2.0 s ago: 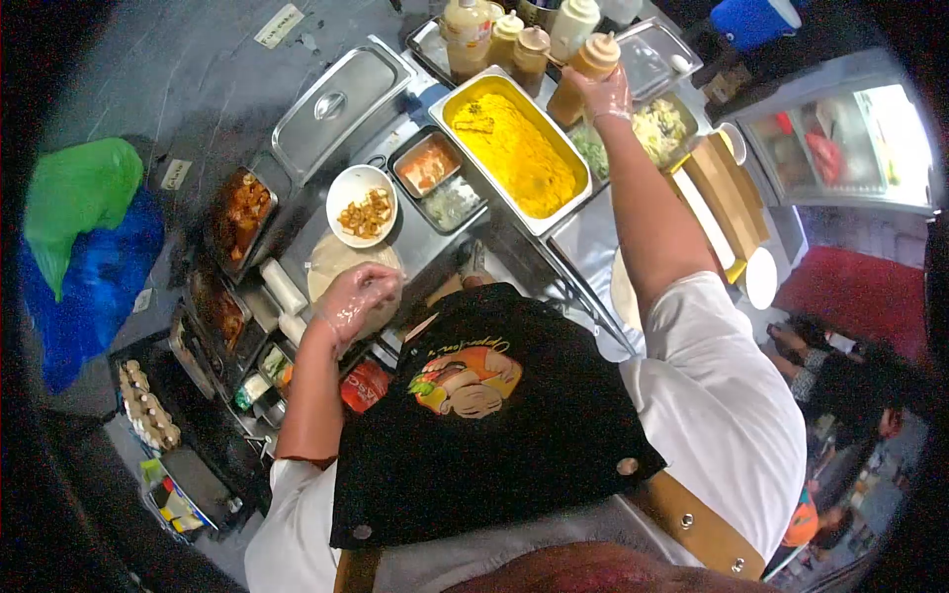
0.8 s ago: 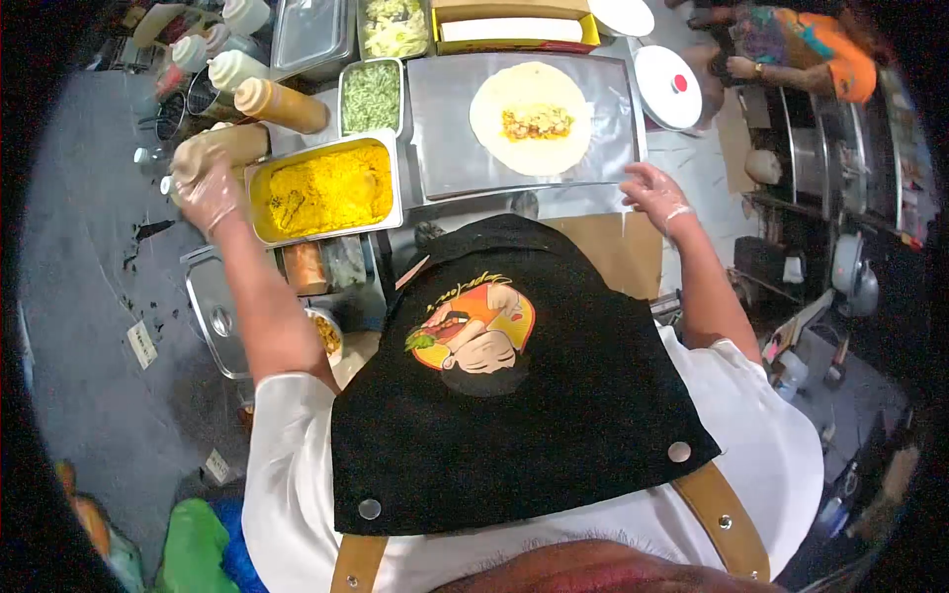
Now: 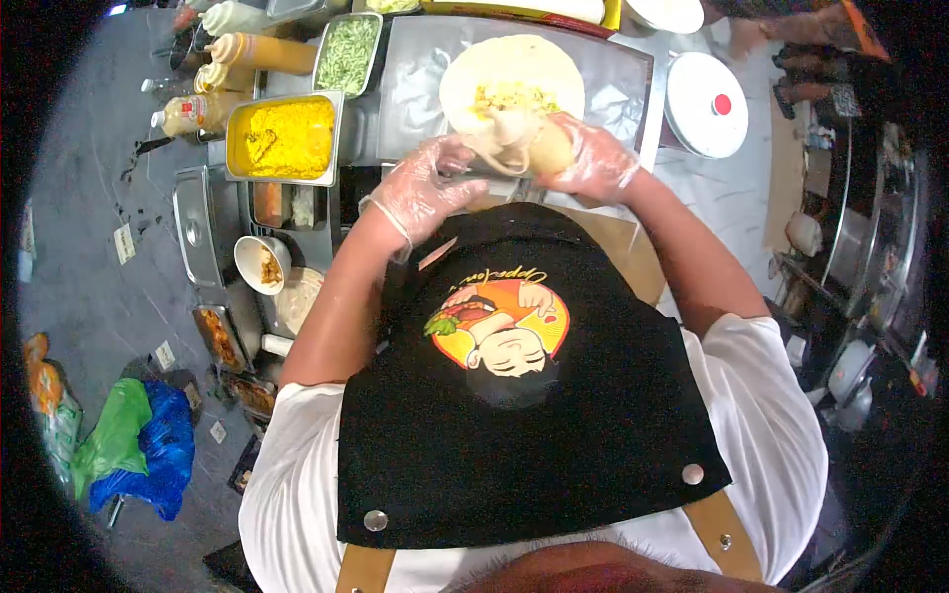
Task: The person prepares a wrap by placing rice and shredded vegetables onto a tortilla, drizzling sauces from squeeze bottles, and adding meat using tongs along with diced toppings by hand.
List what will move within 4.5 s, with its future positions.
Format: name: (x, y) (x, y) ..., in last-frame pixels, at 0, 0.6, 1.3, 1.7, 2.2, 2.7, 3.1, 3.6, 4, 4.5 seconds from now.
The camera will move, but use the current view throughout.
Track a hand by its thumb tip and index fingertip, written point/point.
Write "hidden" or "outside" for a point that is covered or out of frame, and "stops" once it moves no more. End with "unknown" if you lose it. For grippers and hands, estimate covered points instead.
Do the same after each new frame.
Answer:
tan sauce squeeze bottle: (534, 144) (544, 122) (532, 119) (531, 108) (554, 101) (571, 122) (589, 123) (602, 123) (573, 103) (249, 56)
left hand: (485, 189)/(465, 154) (366, 168)/(366, 156) (335, 166)/(340, 156) (335, 172)/(339, 161) (338, 173)/(342, 163) (346, 170)/(350, 162) (356, 173)/(357, 162) (373, 178)/(373, 168) (397, 206)/(394, 193) (307, 274)/(309, 262)
right hand: (543, 185)/(539, 127) (558, 154)/(563, 117) (556, 149)/(555, 109) (557, 139)/(555, 99) (570, 134)/(572, 95) (595, 151)/(589, 111) (611, 153)/(605, 116) (621, 155)/(617, 122) (582, 144)/(577, 95) (227, 86)/(234, 44)

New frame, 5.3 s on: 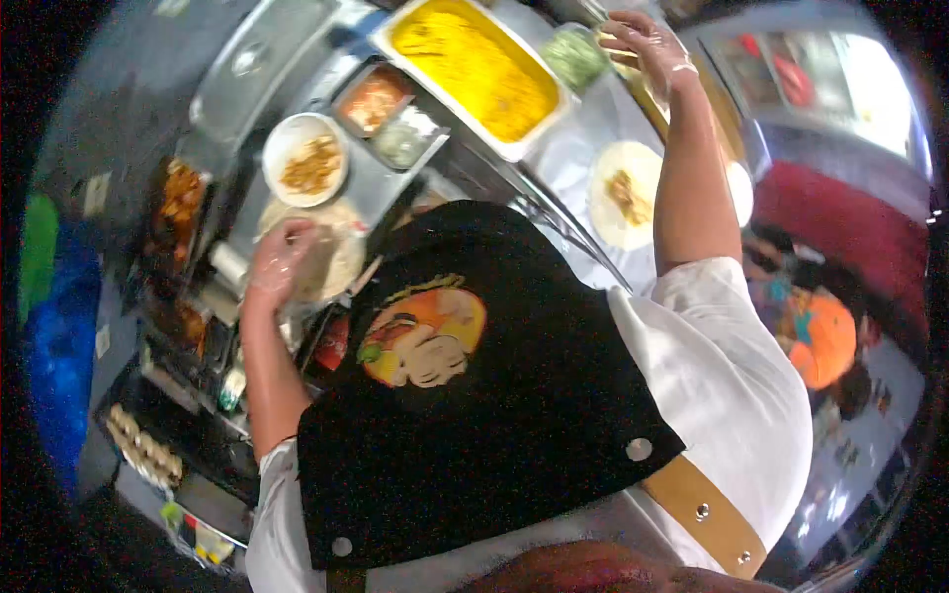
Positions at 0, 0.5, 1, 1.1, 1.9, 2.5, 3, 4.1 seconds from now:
left hand: (316, 234)/(312, 228) (545, 256)/(527, 243) (533, 304)/(512, 293) (527, 360)/(503, 355) (426, 408)/(428, 397) (492, 397)/(485, 390) (490, 428)/(480, 426) (473, 463)/(467, 452)
right hand: (615, 27)/(612, 19) (776, 235)/(738, 184) (700, 281)/(645, 182) (676, 254)/(614, 220) (330, 451)/(332, 447) (502, 506)/(398, 459) (487, 539)/(475, 527) (267, 430)/(239, 383)

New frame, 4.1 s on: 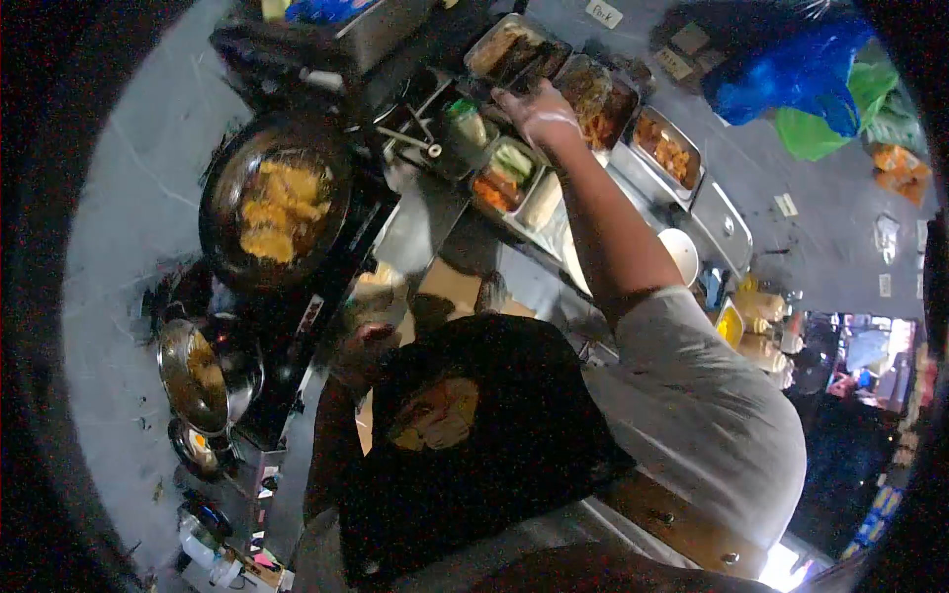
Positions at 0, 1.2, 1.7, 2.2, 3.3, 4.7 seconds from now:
steel pan of shredded meat: (513, 53) (522, 51) (527, 62) (677, 266) (663, 403) (673, 413)
black-tipped metal tongs: (523, 71) (545, 64) (596, 64) (748, 310) (656, 456) (670, 465)
left hand: (392, 340)/(393, 332) (505, 75)/(497, 86) (492, 86)/(494, 86) (618, 248)/(624, 242) (664, 352)/(658, 355) (681, 362)/(675, 365)
right hand: (499, 97)/(536, 90) (535, 73)/(539, 86) (590, 78)/(574, 80) (726, 333)/(708, 323) (638, 491)/(648, 480) (635, 514)/(651, 504)

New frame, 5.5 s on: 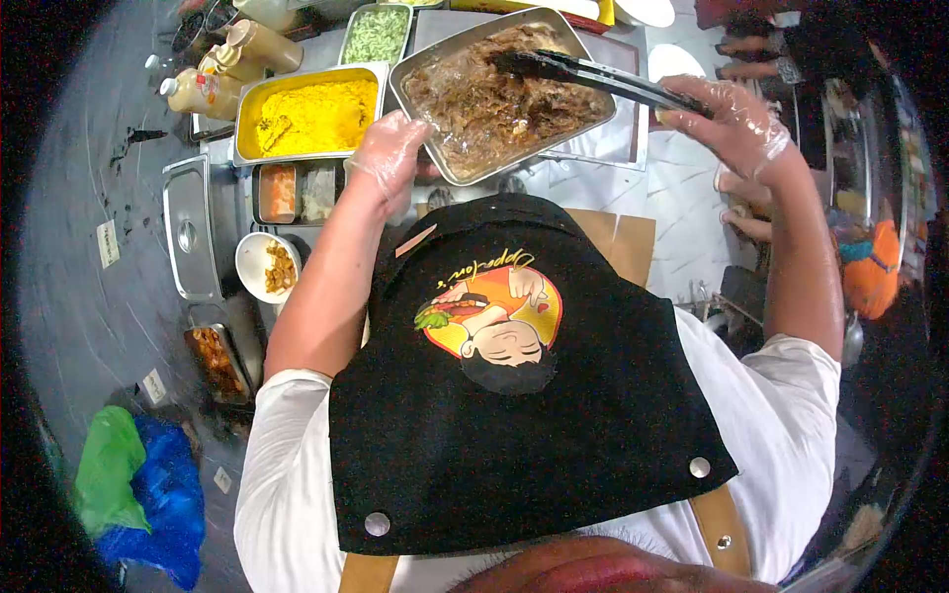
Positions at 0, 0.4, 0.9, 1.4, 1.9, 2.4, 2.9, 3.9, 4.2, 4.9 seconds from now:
steel pan of shredded meat: (501, 96) (521, 78) (489, 87) (460, 97) (417, 134) stops
black-tipped metal tongs: (601, 80) (608, 51) (586, 37) (554, 28) (572, 47) (562, 60) (569, 60) (584, 63) (568, 59) (573, 60)
left hand: (428, 125)/(434, 121) (460, 120)/(465, 111) (454, 146)/(453, 139) (435, 156)/(434, 147) (411, 187)/(407, 182) (410, 198)/(399, 189) (409, 192)/(404, 186) stops
right hand: (675, 118)/(670, 87) (676, 82)/(668, 55) (648, 54)/(633, 29) (616, 41)/(600, 19) (622, 60)/(614, 42) (610, 72)/(602, 55) (614, 68)/(606, 54) (630, 73)/(622, 61) (609, 68)/(602, 52) (619, 71)/(610, 57)

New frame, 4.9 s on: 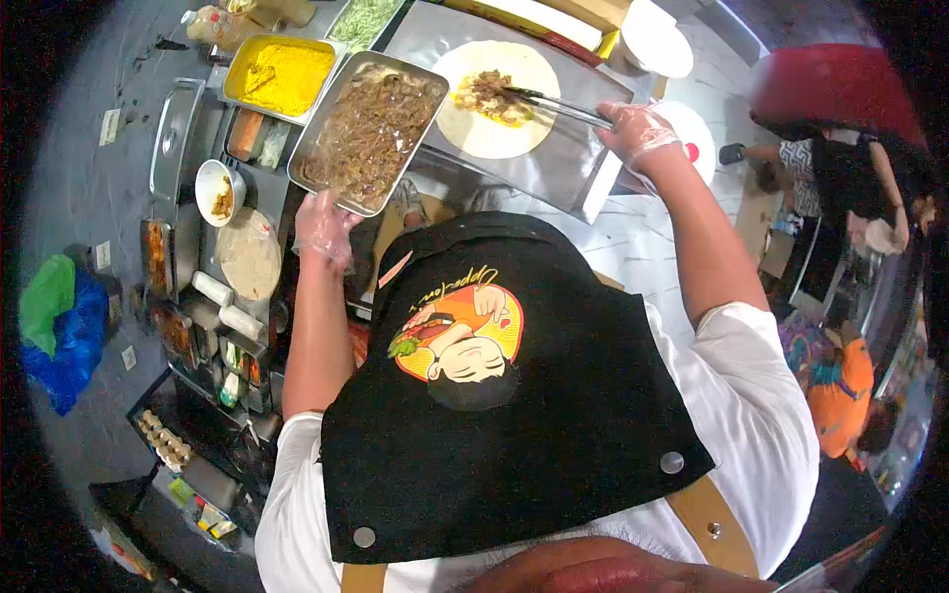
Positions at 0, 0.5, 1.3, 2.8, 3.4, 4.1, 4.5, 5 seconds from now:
steel pan of shredded meat: (368, 132) (341, 146) (263, 232) (169, 352) (177, 360) stops
black-tipped metal tongs: (558, 105) (531, 126) (309, 190) (144, 300) (161, 397) (208, 363) hidden hidden
left hand: (335, 186)/(338, 180) (304, 203)/(310, 198) (271, 260)/(280, 253) (192, 336)/(202, 328) (207, 368)/(205, 357) (501, 549)/(484, 548) (525, 469)/(519, 463) (332, 397)/(338, 394)
right hand: (603, 133)/(604, 116) (581, 155)/(584, 139) (350, 205)/(352, 171) (149, 299)/(157, 287) (158, 394)/(169, 396) (216, 351)/(216, 356) (231, 398)/(231, 395) (231, 394)/(227, 395)

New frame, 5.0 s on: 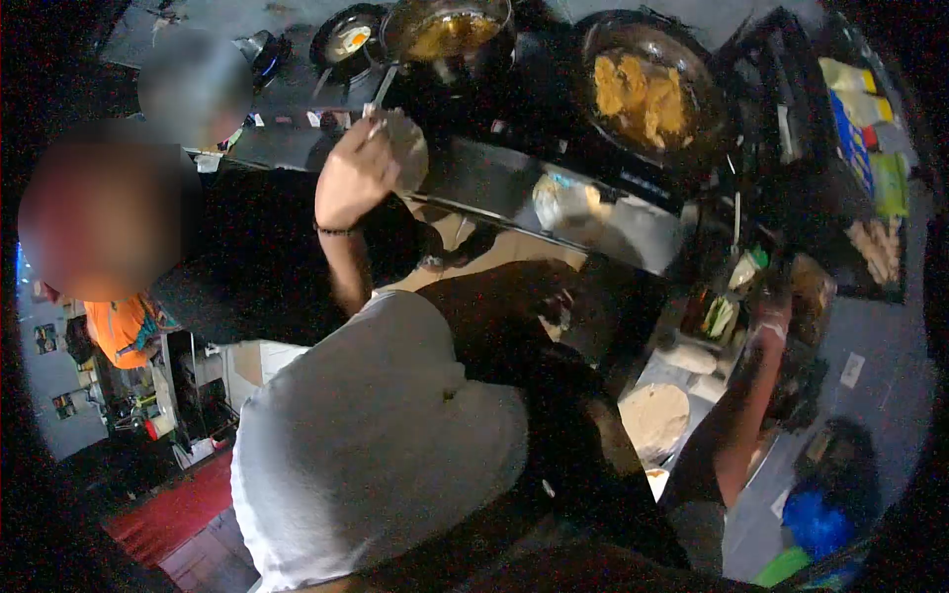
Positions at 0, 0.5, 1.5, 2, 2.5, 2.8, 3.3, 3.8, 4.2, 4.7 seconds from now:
shiny rectangular steel pan: hidden hidden hidden hidden hidden hidden hidden (372, 231) (329, 240) (321, 222)
small round flatbread: (397, 151) hidden hidden hidden hidden hidden hidden hidden (337, 246) (322, 228)
left hand: (631, 239)/(624, 236) (425, 343)/(421, 347) (308, 175)/(310, 168) (384, 383)/(386, 381) (386, 381)/(390, 381) (389, 380)/(393, 380) (390, 387)/(394, 386) (366, 380)/(372, 382) (354, 386)/(357, 386) (363, 379)/(366, 374)
right hand: (751, 277)/(759, 266) (592, 325)/(597, 288) (456, 275)/(464, 250) (452, 237)/(467, 239) (433, 212)/(454, 202) (457, 165)/(461, 174) (464, 158)/(466, 163) (406, 229)/(408, 230) (361, 235)/(369, 237) (359, 211)/(363, 217)

